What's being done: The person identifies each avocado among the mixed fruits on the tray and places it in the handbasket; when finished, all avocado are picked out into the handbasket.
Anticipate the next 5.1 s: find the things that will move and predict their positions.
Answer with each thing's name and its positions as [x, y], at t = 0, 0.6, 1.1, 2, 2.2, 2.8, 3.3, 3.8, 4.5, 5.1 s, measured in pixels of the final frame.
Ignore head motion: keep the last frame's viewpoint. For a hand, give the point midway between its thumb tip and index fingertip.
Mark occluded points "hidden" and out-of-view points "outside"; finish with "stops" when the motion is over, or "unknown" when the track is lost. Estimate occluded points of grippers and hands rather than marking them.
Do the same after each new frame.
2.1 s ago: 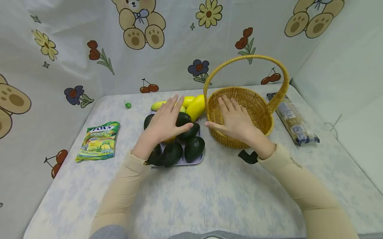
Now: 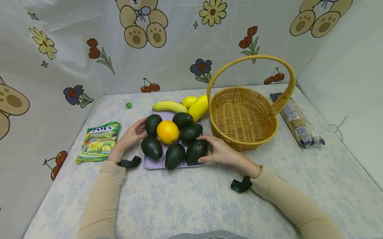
dark green avocado: [196, 151] [196, 150] [209, 132] [241, 123] [240, 124] [239, 130] [239, 131] stops
right hand: [200, 150] [200, 149] [215, 132] [247, 123] [245, 124] [243, 129] [243, 132] [244, 131] [234, 119] [199, 142]

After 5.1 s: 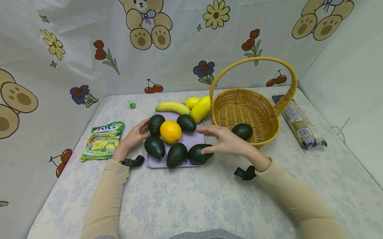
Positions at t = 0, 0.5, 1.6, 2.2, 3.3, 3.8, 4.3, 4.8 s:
dark green avocado: [200, 154] [200, 153] [204, 146] [220, 127] [240, 125] [258, 132] [255, 133] [253, 132]
right hand: [202, 142] [199, 151] [203, 146] [219, 127] [239, 124] [259, 130] [254, 132] [252, 131]

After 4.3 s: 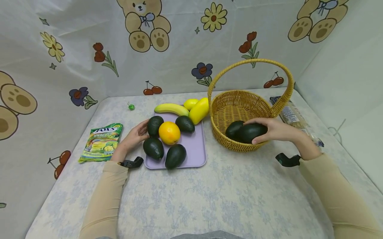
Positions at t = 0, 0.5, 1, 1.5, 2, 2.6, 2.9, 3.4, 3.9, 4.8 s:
dark green avocado: [253, 133] [250, 133] [247, 134] [244, 135] [244, 135] [249, 136] stops
right hand: [252, 133] [250, 132] [247, 135] [244, 136] [245, 134] [228, 126] [199, 134] [179, 146] [178, 153] [178, 150]

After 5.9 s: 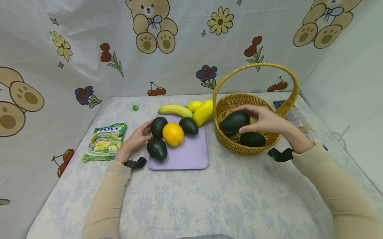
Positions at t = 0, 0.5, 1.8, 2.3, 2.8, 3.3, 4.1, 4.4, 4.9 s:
dark green avocado: [235, 122] [249, 121] [250, 124] stops
right hand: [239, 122] [254, 119] [254, 123] [253, 124] [255, 124] [254, 111] [192, 129] [170, 140] [157, 146]

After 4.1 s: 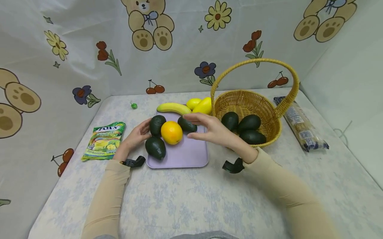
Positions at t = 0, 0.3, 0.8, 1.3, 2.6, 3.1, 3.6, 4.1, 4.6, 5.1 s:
dark green avocado: [155, 148] [155, 148] [156, 147] [155, 148] [158, 143] [186, 118] [230, 113] [237, 127] [236, 131] [234, 133]
right hand: [189, 128] [167, 139] [155, 145] [155, 148] [156, 143] [184, 118] [228, 112] [236, 125] [234, 130] [234, 132]

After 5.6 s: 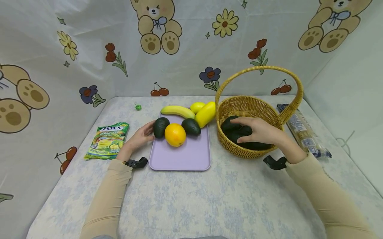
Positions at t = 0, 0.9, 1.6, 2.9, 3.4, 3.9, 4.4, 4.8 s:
dark green avocado: [191, 127] [191, 127] [190, 127] [190, 124] [208, 118] [252, 121] [256, 127] [254, 128]
right hand: [236, 131] [188, 118] [191, 120] [192, 122] [209, 117] [252, 119] [258, 125] [255, 125]

